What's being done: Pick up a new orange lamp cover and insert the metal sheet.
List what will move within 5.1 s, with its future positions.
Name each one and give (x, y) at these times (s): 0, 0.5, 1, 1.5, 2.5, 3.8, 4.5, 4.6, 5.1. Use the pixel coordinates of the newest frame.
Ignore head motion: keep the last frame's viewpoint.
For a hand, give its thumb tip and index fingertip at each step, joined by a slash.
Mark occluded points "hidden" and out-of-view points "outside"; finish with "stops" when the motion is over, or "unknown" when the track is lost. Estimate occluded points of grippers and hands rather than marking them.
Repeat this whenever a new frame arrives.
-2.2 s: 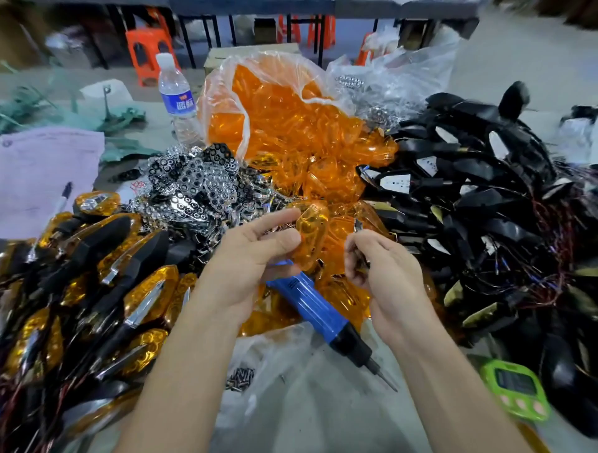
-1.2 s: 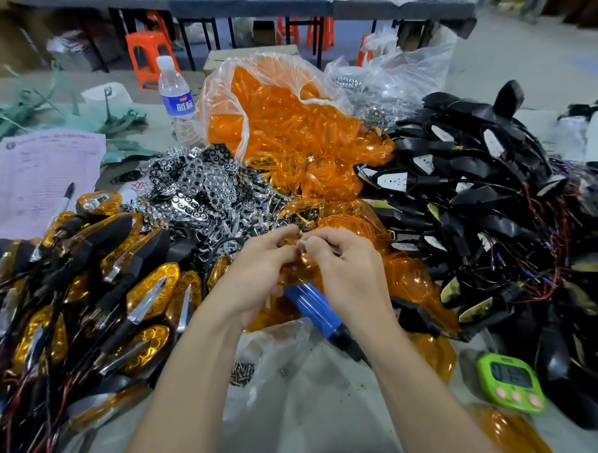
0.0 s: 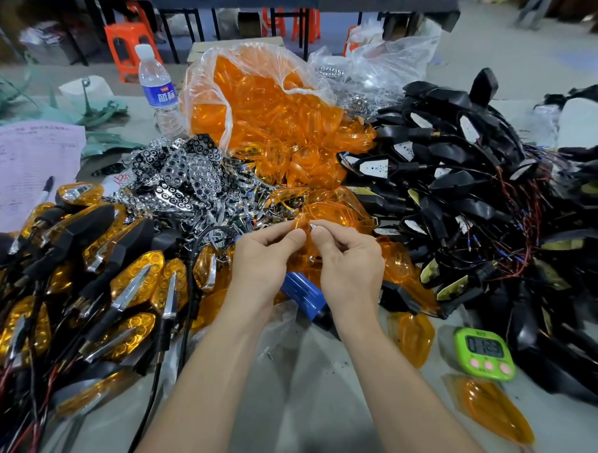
orange lamp cover: (301, 234) (302, 241) (301, 240) (291, 238) (277, 246) (291, 244) (291, 246) (290, 251) (291, 251)
pointed chrome strip: hidden (313, 237) (313, 236) (303, 234) (289, 238) (294, 241) (298, 252) (296, 254) (299, 263)
left hand: (301, 233)/(305, 221) (296, 240)/(308, 231) (299, 241)/(309, 231) (292, 240)/(307, 235) (276, 244)/(281, 229) (278, 238)/(290, 232) (298, 241)/(297, 240) stops
right hand: (316, 223)/(309, 218) (310, 237)/(316, 226) (309, 237)/(318, 239) (298, 235)/(301, 235) (284, 245)/(292, 239) (296, 257)/(302, 237) (296, 264)/(301, 243) (295, 262)/(300, 245) (297, 276)/(296, 263)

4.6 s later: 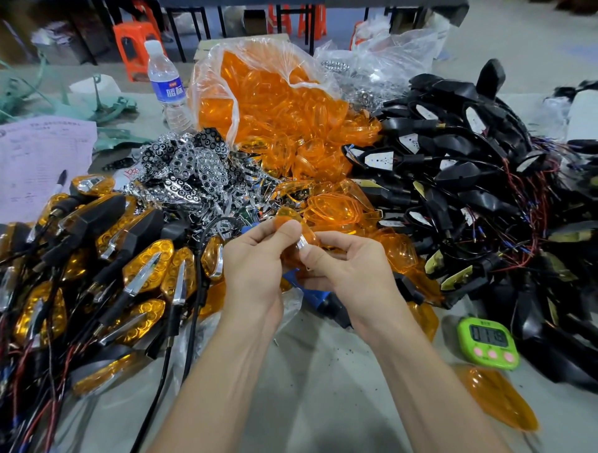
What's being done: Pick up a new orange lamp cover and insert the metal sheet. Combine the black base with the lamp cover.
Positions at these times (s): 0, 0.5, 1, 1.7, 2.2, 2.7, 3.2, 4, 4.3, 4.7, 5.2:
orange lamp cover: (295, 239) (296, 239) (320, 313) (321, 334) stops
pointed chrome strip: (302, 242) (305, 250) (316, 308) hidden hidden hidden hidden hidden hidden hidden hidden
black lamp base with white LED board and cable: (461, 280) (461, 280) (461, 280) (459, 286) (428, 264) (351, 254) (295, 235) (304, 267) (301, 265) (271, 260) (252, 242)
left hand: (299, 229)/(300, 227) (302, 231)/(303, 227) (314, 325)/(306, 307) (337, 295)/(341, 295) (392, 276)/(390, 251) (327, 253)/(347, 239) (284, 229)/(296, 212) (301, 251)/(311, 235) (302, 255)/(310, 237) (274, 248)/(282, 229) (253, 229)/(270, 228)
right hand: (300, 249)/(306, 234) (302, 264)/(302, 251) (334, 339)/(335, 331) (473, 299)/(443, 259) (432, 269)/(431, 256) (378, 272)/(382, 235) (308, 262)/(318, 262) (309, 249)/(300, 240) (306, 245)/(298, 243) (272, 238)/(266, 239) (252, 218)/(246, 212)

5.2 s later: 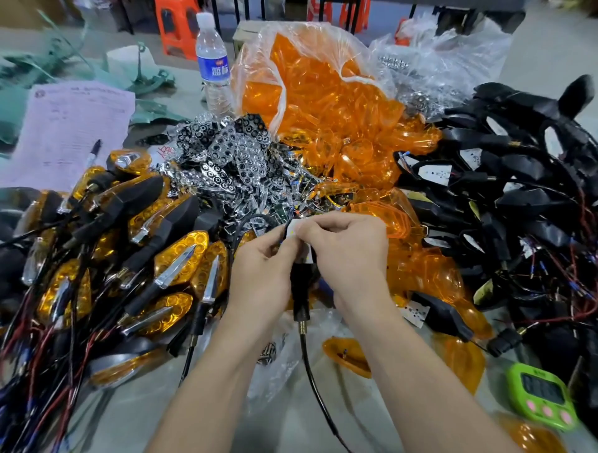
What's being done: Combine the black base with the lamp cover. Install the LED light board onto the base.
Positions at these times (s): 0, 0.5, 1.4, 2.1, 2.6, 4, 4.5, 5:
black lamp base with white LED board and cable: (300, 250) (264, 224) (325, 241) (337, 264) (349, 274) (359, 280) (339, 261) (315, 235)
perforated chrome reflector plate: hidden hidden (364, 233) (351, 268) (350, 271) (362, 276) (338, 255) (312, 229)
left hand: (297, 234)/(317, 235) (259, 218)/(274, 210) (321, 235)/(339, 230) (334, 246)/(357, 239) (345, 250)/(361, 247) (363, 272)/(381, 253) (346, 250)/(362, 250) (311, 225)/(318, 227)
right hand: (300, 222)/(295, 215) (261, 157)/(266, 127) (369, 239)/(354, 240) (349, 254)/(350, 239) (350, 253)/(343, 230) (364, 261)/(363, 240) (356, 264)/(359, 231) (339, 316)/(333, 338)

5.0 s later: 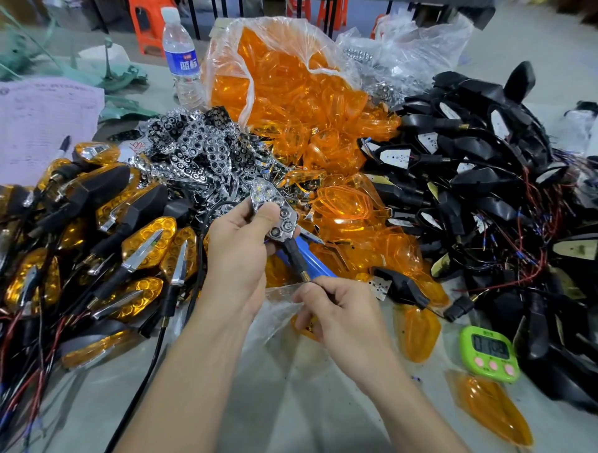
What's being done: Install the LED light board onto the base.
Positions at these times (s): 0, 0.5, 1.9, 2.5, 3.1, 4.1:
black lamp base with white LED board and cable: (277, 215) (251, 206) (280, 214) (275, 219) (280, 214) (288, 220)
perforated chrome reflector plate: (274, 210) (247, 202) (277, 210) (271, 215) (278, 210) (286, 215)
left hand: (273, 206)/(279, 208) (250, 201)/(257, 198) (285, 248)/(278, 183) (285, 250)/(271, 187) (286, 235)/(282, 178) (273, 186)/(279, 160)
right hand: (302, 289)/(296, 310) (315, 282)/(305, 275) (320, 279)/(310, 294) (329, 273)/(320, 289) (321, 282)/(312, 299) (320, 286)/(314, 311)

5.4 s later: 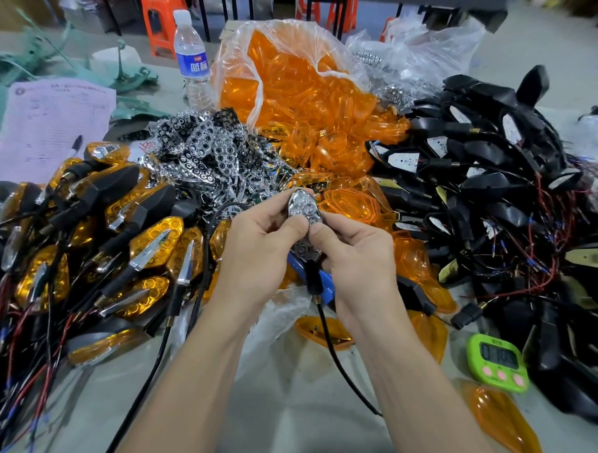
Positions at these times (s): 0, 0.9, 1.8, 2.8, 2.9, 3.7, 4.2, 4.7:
black lamp base with white LED board and cable: (306, 229) (242, 206) (267, 208) (274, 209) (274, 210) (276, 218) stops
perforated chrome reflector plate: (305, 222) (238, 202) (266, 204) (272, 205) (272, 207) (273, 214) (274, 210) (274, 215)
left hand: (301, 217)/(317, 190) (237, 200)/(247, 197) (281, 236)/(265, 165) (285, 238)/(273, 173) (285, 240)/(273, 177) (289, 250)/(274, 187) (290, 244)/(277, 183) (264, 220)/(269, 188)
right hand: (309, 229)/(305, 208) (321, 283)/(303, 292) (306, 281)/(297, 300) (306, 283)/(304, 272) (307, 285)/(305, 275) (312, 294)/(308, 279) (314, 286)/(308, 274) (333, 266)/(327, 258)

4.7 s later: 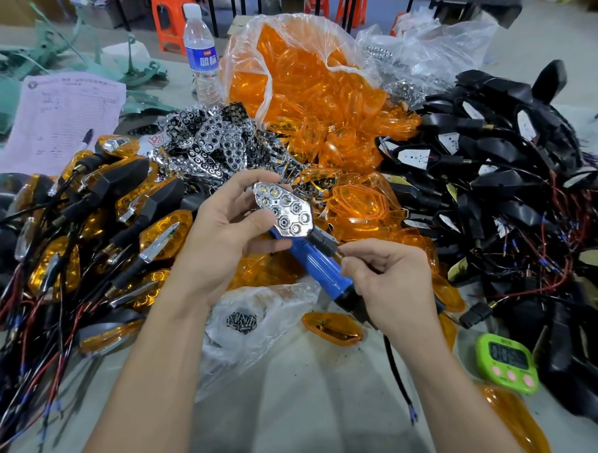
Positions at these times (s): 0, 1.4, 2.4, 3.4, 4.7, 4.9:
black lamp base with white LED board and cable: (287, 212) (280, 235) (298, 225) (308, 228) (314, 221) (329, 237)
perforated chrome reflector plate: (283, 209) (276, 235) (296, 221) (305, 223) (270, 219) (268, 230)
left hand: (272, 214)/(278, 182) (273, 249)/(280, 213) (282, 188)/(304, 195) (298, 233)/(302, 182) (261, 190)/(264, 183) (271, 207)/(276, 193)
right hand: (341, 262)/(336, 254) (355, 243)/(340, 234) (302, 215)/(292, 207) (314, 236)/(311, 215) (325, 232)/(317, 216) (333, 235)/(320, 229)

